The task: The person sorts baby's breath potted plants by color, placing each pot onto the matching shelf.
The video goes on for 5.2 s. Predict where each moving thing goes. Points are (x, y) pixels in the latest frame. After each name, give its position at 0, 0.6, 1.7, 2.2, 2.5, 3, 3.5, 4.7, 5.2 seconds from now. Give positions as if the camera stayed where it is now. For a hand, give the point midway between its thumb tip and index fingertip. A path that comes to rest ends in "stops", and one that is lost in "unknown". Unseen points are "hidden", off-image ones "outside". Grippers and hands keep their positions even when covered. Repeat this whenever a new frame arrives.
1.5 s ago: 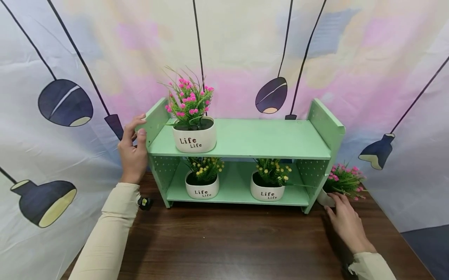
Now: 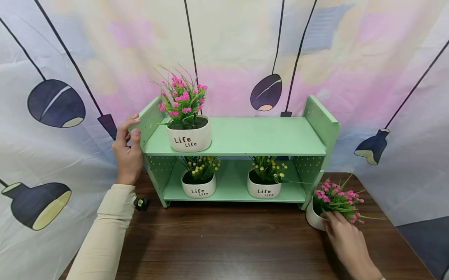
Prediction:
white pot of pink flowers: (328, 208) (317, 219) (317, 221) (304, 220) (291, 220) (286, 222) (282, 226) (285, 229) (289, 232)
right hand: (319, 220) (298, 232) (328, 226) (312, 233) (296, 235) (294, 240) (298, 237) (298, 252) (289, 260)

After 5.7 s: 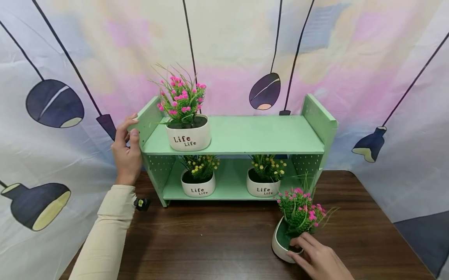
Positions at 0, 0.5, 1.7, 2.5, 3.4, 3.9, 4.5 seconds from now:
white pot of pink flowers: (295, 229) (297, 231) (294, 230) (291, 229) (288, 228) (297, 208) (299, 174)
right hand: (284, 252) (306, 251) (300, 242) (292, 243) (288, 245) (302, 236) (305, 199)

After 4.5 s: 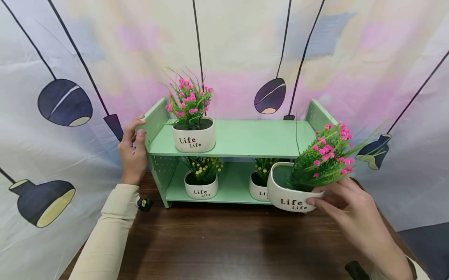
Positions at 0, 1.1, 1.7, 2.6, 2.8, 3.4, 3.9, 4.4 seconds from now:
white pot of pink flowers: (303, 177) (298, 152) (296, 134) (281, 122) stops
right hand: (308, 203) (303, 171) (300, 151) (284, 136) (283, 136) stops

